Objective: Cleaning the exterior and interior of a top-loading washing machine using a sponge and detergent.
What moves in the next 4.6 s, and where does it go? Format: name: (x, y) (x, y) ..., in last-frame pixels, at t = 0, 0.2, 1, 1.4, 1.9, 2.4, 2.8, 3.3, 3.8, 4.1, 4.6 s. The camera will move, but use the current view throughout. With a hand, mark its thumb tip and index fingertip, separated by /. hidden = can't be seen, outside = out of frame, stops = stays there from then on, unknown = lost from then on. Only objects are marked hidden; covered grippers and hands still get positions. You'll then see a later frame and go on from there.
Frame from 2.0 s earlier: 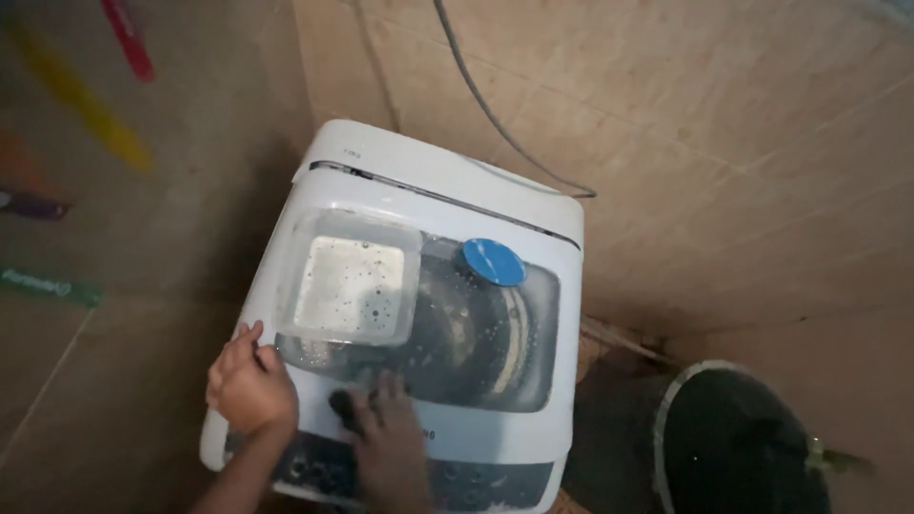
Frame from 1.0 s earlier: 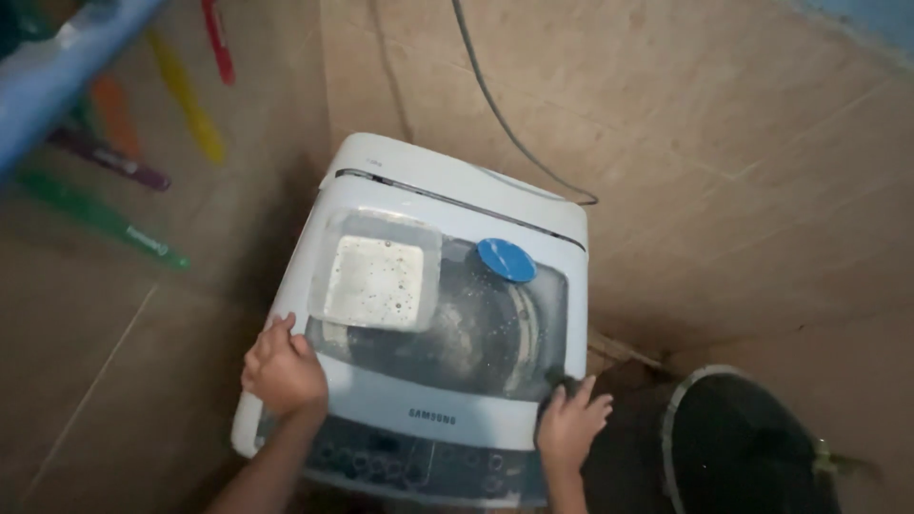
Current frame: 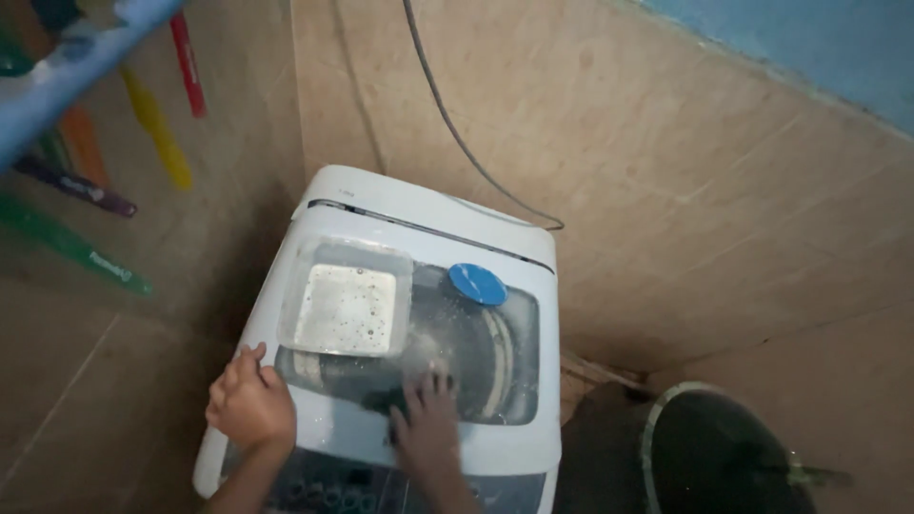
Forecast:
dark green scouring sponge: (400, 401) (516, 387) (496, 380) (489, 406) (486, 408) (483, 400) (483, 387) (407, 397) (328, 296) (321, 206) (300, 210)
clear square plastic container: (347, 301) (347, 301) (347, 301) (347, 301) (347, 301) (347, 301) (347, 301) (351, 309) (233, 390) (183, 434) (225, 437)
left hand: (265, 371)/(258, 349) (264, 368)/(259, 348) (274, 380)/(266, 359) (314, 395)/(273, 364) (411, 420)/(377, 371) (452, 432)/(435, 375) (447, 434)/(436, 383) (340, 337)/(307, 332) (205, 447)/(200, 441) (134, 503)/(113, 492) (169, 504)/(139, 491)
right hand: (397, 409)/(415, 371) (502, 394)/(519, 364) (489, 356)/(530, 341) (484, 415)/(483, 385) (494, 417)/(486, 381) (499, 411)/(493, 369) (485, 390)/(492, 348) (416, 414)/(398, 383) (329, 323)/(322, 307) (319, 233)/(309, 211) (299, 224)/(289, 211)

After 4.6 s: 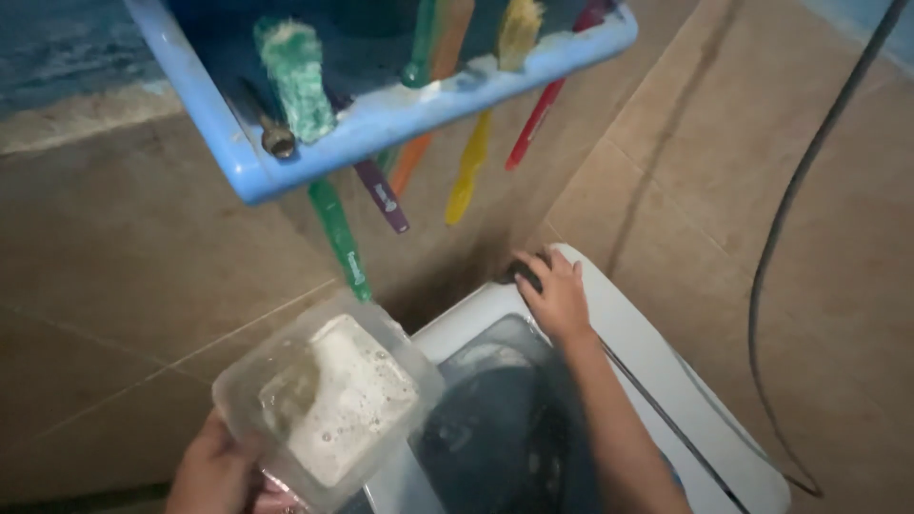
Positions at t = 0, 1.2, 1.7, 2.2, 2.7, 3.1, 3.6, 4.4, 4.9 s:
dark green scouring sponge: (524, 271) hidden (595, 270) (601, 317) (589, 263) (683, 375) (605, 298) outside outside
clear square plastic container: (328, 400) (315, 411) (318, 413) (405, 392) (478, 404) (483, 399) (467, 389) (470, 380) (474, 374)
left hand: (262, 437)/(254, 401) (231, 451)/(227, 412) (242, 457)/(236, 421) (346, 410)/(334, 379) (434, 412)/(410, 371) (434, 397)/(417, 376) (387, 410)/(403, 427) (424, 433)/(415, 437) (440, 473)/(433, 462)
right hand: (514, 283)/(514, 265) (397, 351)/(406, 351) (583, 280)/(596, 264) (604, 331)/(617, 307) (596, 275)/(613, 260) (683, 381)/(701, 368) (604, 311)/(616, 284) outside outside

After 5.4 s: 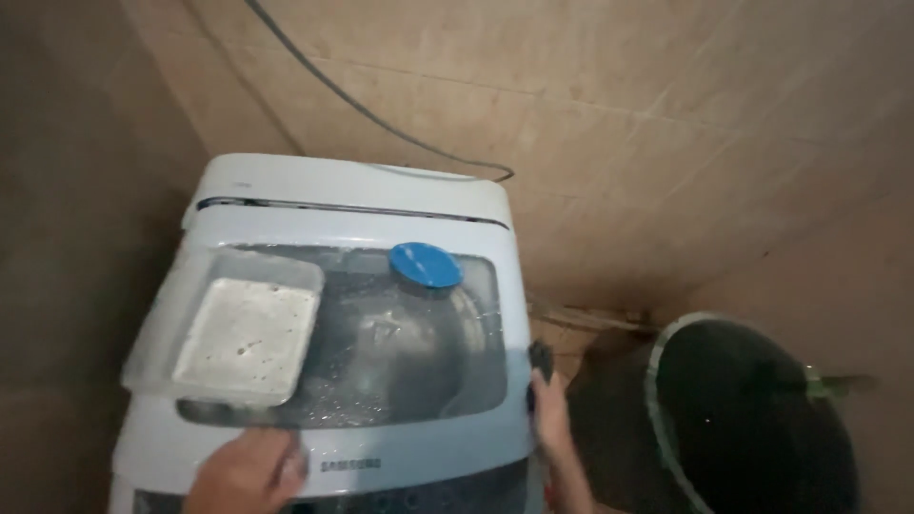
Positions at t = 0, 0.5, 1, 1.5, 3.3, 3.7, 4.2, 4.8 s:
dark green scouring sponge: (540, 364) (499, 249) (501, 282) (503, 309) (522, 243) (546, 368) (502, 327) (512, 233)
left hand: (296, 457)/(292, 439) (493, 383)/(488, 323) (501, 324)/(490, 278) (489, 360)/(461, 302) (484, 336)/(484, 306) (506, 343)/(483, 304) (509, 344)/(485, 305) (518, 342)/(499, 300)
right hand: (539, 373)/(530, 376) (505, 260)/(509, 252) unknown

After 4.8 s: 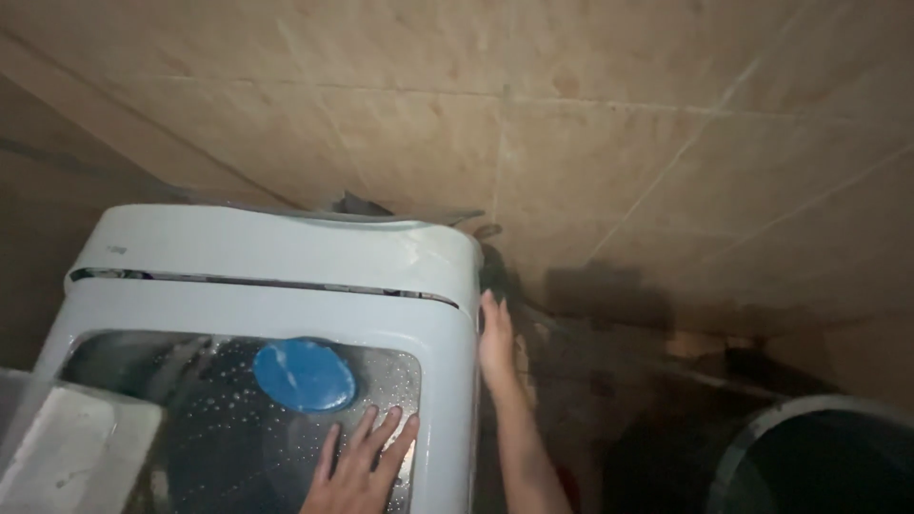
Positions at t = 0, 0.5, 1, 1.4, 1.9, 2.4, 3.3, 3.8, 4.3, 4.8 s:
dark green scouring sponge: (491, 284) (486, 412) (436, 399) (412, 457) (485, 471) outside outside outside (281, 506) (225, 497)
clear square plastic container: (69, 450) (69, 450) (69, 450) (69, 450) (69, 450) (69, 450) (89, 468) (79, 465) (69, 468) (20, 489)
left hand: (417, 489)/(409, 416) (409, 507)/(411, 441) outside/(417, 455) outside/(379, 508) outside outside outside outside outside outside
right hand: (489, 305)/(498, 304) (484, 429)/(495, 409) (436, 416)/(445, 363) (425, 492)/(408, 441) (491, 481)/(493, 448) outside outside/(359, 505) outside/(353, 509) outside/(311, 496) outside/(228, 488)

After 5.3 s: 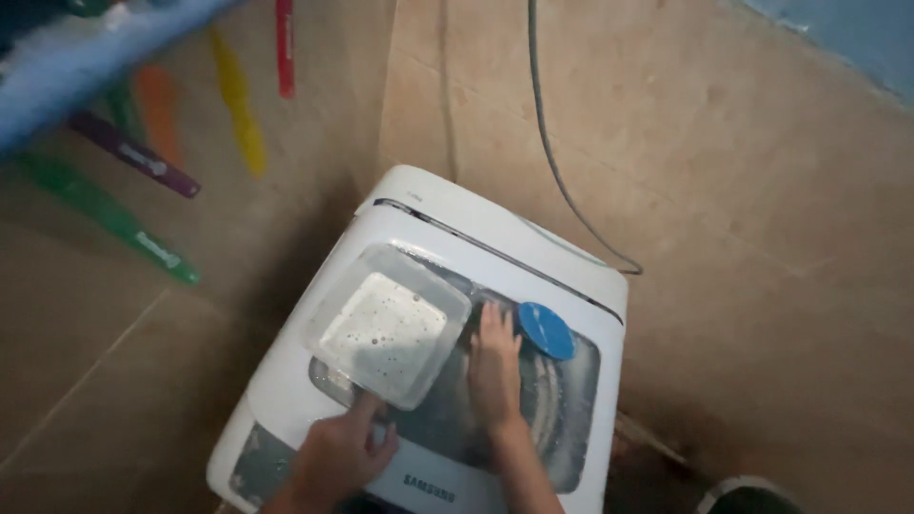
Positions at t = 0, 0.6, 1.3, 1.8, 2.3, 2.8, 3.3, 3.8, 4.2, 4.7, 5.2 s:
dark green scouring sponge: (490, 317) (508, 356) (456, 429) (522, 445) (612, 380) (644, 334) (557, 424) (428, 456) (408, 471) (358, 409) (558, 477)
clear square plastic container: (387, 327) (387, 327) (391, 329) (397, 332) (390, 331) (390, 331) (390, 331) (390, 331) (390, 331) (390, 331) (411, 338)
left hand: (395, 431)/(386, 417) (390, 433)/(383, 410) (387, 433)/(378, 414) (392, 434)/(380, 415) (467, 505)/(470, 479) outside/(497, 491) outside/(511, 492) (262, 421)/(252, 416) (269, 367)/(274, 354) (283, 361)/(282, 340) (369, 375)/(353, 308)
right hand: (471, 344)/(482, 312) (505, 361)/(494, 354) (478, 437)/(470, 399) (539, 451)/(531, 416) (616, 391)/(620, 370) (640, 351)/(645, 326) (554, 460)/(567, 412) (413, 478)/(428, 442) (419, 500)/(413, 472) (356, 452)/(372, 409) (548, 490)/(573, 459)

